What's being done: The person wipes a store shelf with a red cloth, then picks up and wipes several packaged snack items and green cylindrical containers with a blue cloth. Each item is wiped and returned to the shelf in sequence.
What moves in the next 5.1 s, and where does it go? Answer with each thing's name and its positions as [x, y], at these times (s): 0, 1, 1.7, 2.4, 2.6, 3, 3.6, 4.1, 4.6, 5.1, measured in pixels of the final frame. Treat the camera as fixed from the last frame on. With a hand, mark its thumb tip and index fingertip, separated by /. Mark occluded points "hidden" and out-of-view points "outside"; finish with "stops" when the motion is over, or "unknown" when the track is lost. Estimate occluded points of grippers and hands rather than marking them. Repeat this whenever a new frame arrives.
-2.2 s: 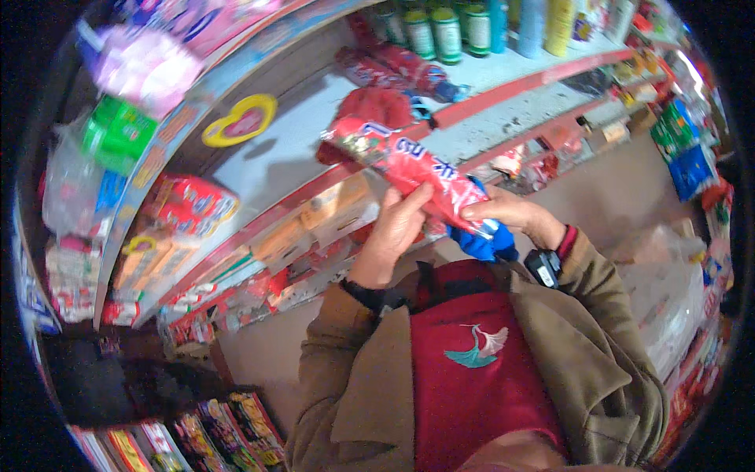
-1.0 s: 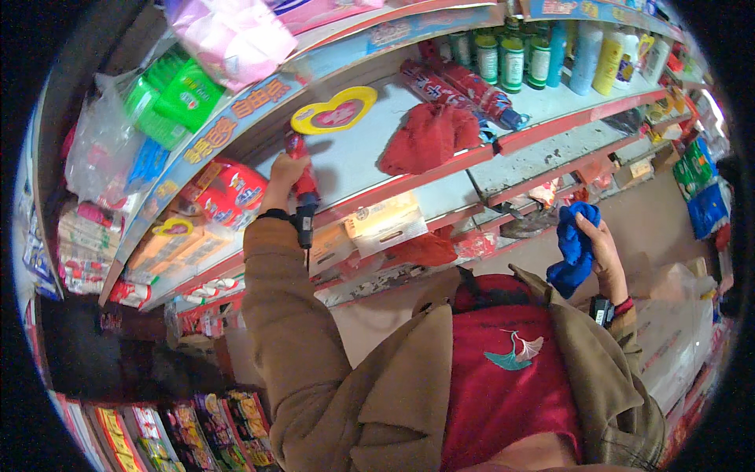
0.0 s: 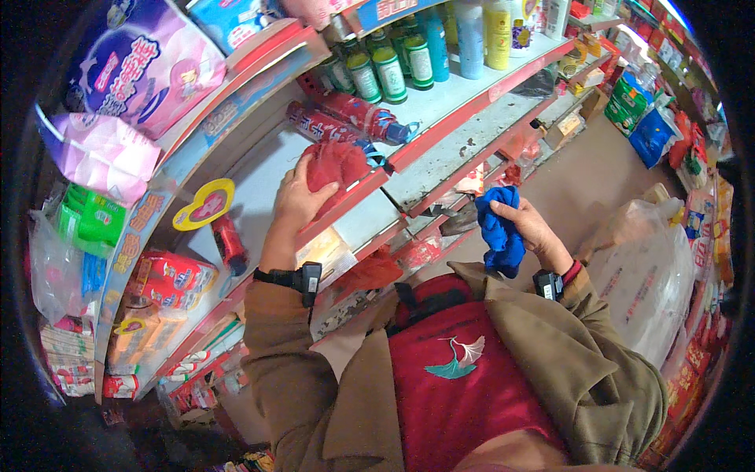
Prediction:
red folded umbrella in plastic sleeve: [324, 127] [324, 127] [324, 127] [324, 127] [324, 127] [326, 131] [316, 141] [314, 184] [366, 215] [384, 179]
red cloth: [335, 169] [473, 180] [477, 154] [456, 89] [460, 81] [452, 78] stops
blue cloth: [500, 230] [493, 244] [496, 203] [477, 142] [482, 131] [489, 133] [517, 189] [497, 184] [448, 199] [450, 165]
left hand: [333, 185]/[308, 156] [450, 195]/[439, 169] [455, 181]/[447, 144] [339, 169]/[329, 162] [337, 161]/[322, 156] [346, 135]/[310, 134] [323, 137]/[307, 136] [328, 223]/[307, 193] [370, 281]/[359, 227] [374, 224]/[376, 173]
right hand: [493, 202]/[485, 205] [469, 200]/[449, 185] [473, 158]/[462, 144] [463, 85]/[457, 86] [466, 74]/[462, 79] [478, 91]/[473, 98] [528, 178]/[514, 161] [494, 175]/[487, 174] [458, 154]/[460, 174] [463, 105]/[442, 119]

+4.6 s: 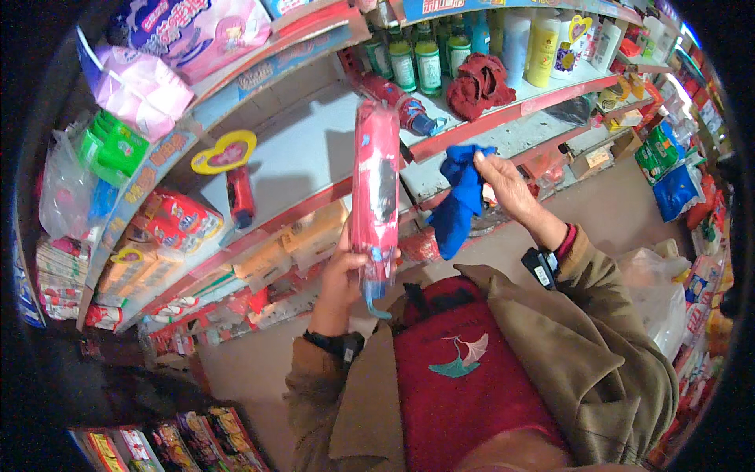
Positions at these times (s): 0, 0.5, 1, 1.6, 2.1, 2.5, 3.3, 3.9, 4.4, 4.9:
red folded umbrella in plastic sleeve: [376, 195] [405, 160] [429, 157] [429, 139] [456, 128] [469, 131] [483, 140] [467, 135] [480, 145] [471, 136]
blue cloth: [459, 198] [468, 166] [462, 157] [459, 121] [488, 116] [498, 124] [501, 168] [492, 174] [506, 160] [482, 196]
left hand: [365, 258]/[367, 206] [382, 205]/[394, 158] [412, 206]/[410, 154] [432, 188]/[419, 139] [458, 194]/[454, 158] [469, 195]/[470, 200] [467, 204]/[451, 182] [457, 198]/[464, 208] [449, 203]/[473, 209] [461, 199]/[444, 184]
right hand: [477, 157]/[476, 176] [492, 111]/[469, 120] [474, 117]/[462, 118] [443, 74]/[445, 83] [471, 57]/[454, 60] [484, 70]/[465, 74] [497, 103]/[491, 101] [514, 107]/[481, 112] [538, 86]/[485, 81] [467, 134]/[460, 134]

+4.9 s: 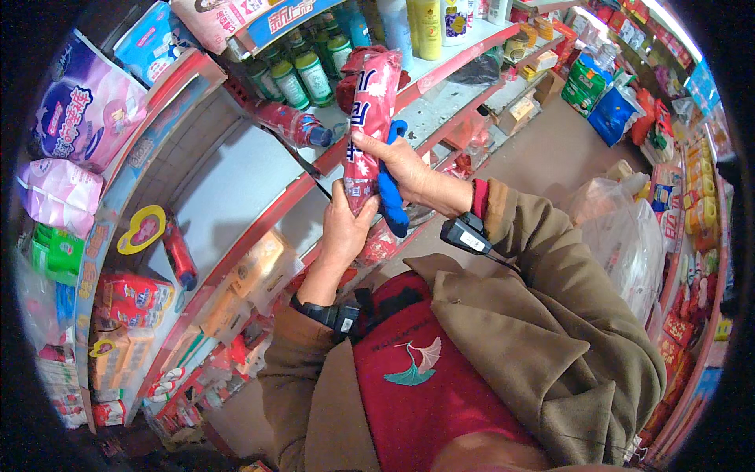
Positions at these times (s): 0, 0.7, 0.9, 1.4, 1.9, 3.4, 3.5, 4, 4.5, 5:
red folded umbrella in plastic sleeve: [368, 132] [351, 163] [365, 172] [348, 158] [350, 205] [181, 223] [181, 224] [193, 228] stops
blue cloth: [393, 189] [405, 160] [401, 82] [355, 192] [355, 134] [460, 201] [460, 205] [458, 212] [467, 221] [472, 225]
left hand: [376, 198]/[357, 188] [360, 222]/[366, 216] [369, 238]/[373, 226] [355, 236]/[355, 220] [350, 260]/[364, 262] [201, 254]/[188, 258] [203, 254]/[186, 257] [263, 220]/[253, 209] [281, 220]/[264, 207] [316, 189]/[303, 170]
right hand: [358, 134]/[353, 135] [392, 114]/[385, 130] [380, 99]/[377, 84] [342, 252]/[327, 225] [346, 158]/[339, 140] [452, 197]/[464, 194] [452, 201]/[461, 197] [451, 209]/[466, 209] [461, 212]/[476, 215] [465, 216]/[483, 223]

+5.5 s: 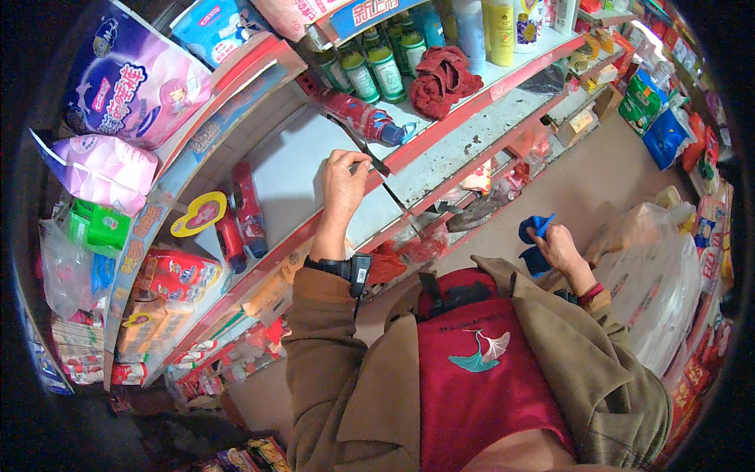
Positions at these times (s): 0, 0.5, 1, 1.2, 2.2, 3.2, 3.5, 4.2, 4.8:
red folded umbrella in plastic sleeve: [361, 117] [361, 117] [353, 123] [343, 125] [387, 192] [443, 208] [444, 211] [423, 196] [472, 170]
blue cloth: [534, 243] [541, 240] [557, 230] [561, 225] [509, 205] [441, 185] [449, 181] [423, 187] [472, 179]
left hand: [368, 163]/[366, 161] [369, 109]/[335, 101] [362, 113]/[326, 104] [343, 112]/[331, 114] [382, 240]/[391, 197] [421, 222]/[430, 199] [411, 220]/[429, 212] [402, 218]/[425, 205] [455, 233]/[441, 167]
right hand: [531, 234]/[544, 240] [537, 230]/[549, 238] [561, 225]/[568, 224] [567, 216]/[573, 218] [525, 170]/[519, 179] [429, 262]/[425, 215] [409, 259]/[416, 219] [463, 186]/[460, 184] [453, 175]/[458, 144]

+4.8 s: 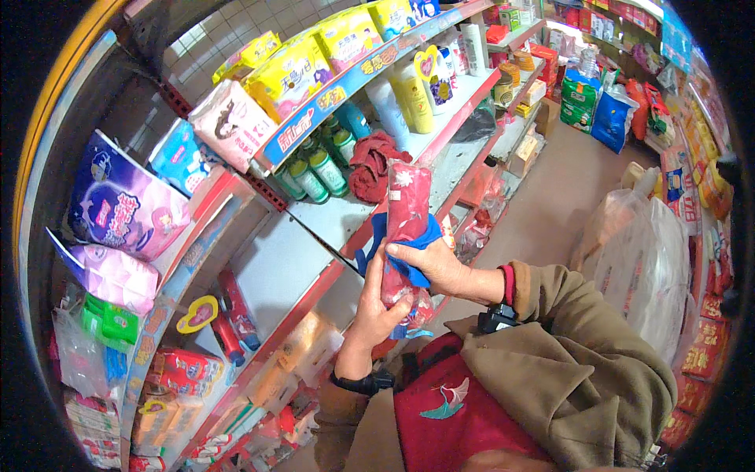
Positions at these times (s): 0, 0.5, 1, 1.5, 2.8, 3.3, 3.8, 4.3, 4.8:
red folded umbrella in plastic sleeve: [407, 240] [408, 249] [413, 261] [386, 237] [385, 234] [392, 245] [383, 242] [381, 235] [370, 226]
blue cloth: [407, 248] [429, 231] [429, 200] [430, 190] [408, 232] [414, 250] [363, 264] [359, 257] [393, 253]
left hand: [408, 296]/[382, 245] [409, 307]/[387, 249] [414, 309]/[392, 255] [397, 288]/[370, 240] [403, 277]/[390, 261] [387, 283]/[384, 263] [364, 306]/[393, 289] [380, 331]/[411, 306] [395, 304]/[398, 305]
right hand: [388, 250]/[391, 222] [421, 178]/[402, 182] [418, 177]/[405, 173] [443, 167]/[414, 169] [387, 235]/[378, 226] [392, 239]/[382, 233] [388, 234]/[372, 230] [389, 232]/[370, 225] [373, 262]/[362, 248]

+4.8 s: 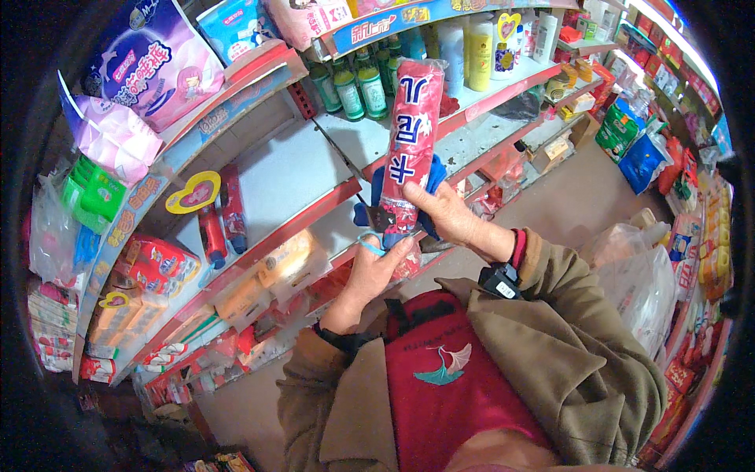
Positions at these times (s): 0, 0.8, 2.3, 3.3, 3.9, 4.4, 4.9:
red folded umbrella in plastic sleeve: [212, 235] [212, 235] [212, 235] [212, 235] [214, 240] [225, 219] [224, 203]
red folded umbrella in plastic sleeve: [412, 149] [408, 155] [298, 189] [248, 216] [242, 210] stops
blue cloth: [427, 183] [391, 210] [395, 213] [457, 229] [453, 227] [452, 224] [441, 227]
left hand: [409, 239]/[410, 241] [365, 257]/[365, 257] [311, 190]/[310, 196] [254, 188]/[228, 179] [226, 200]/[217, 188] [240, 232]/[219, 211] [241, 206]/[214, 203]
right hand: [406, 184]/[395, 170] [405, 222]/[392, 200] [402, 200]/[397, 187] [464, 217]/[461, 205] [457, 214]/[454, 205] [456, 212]/[454, 201] [445, 215]/[445, 205]

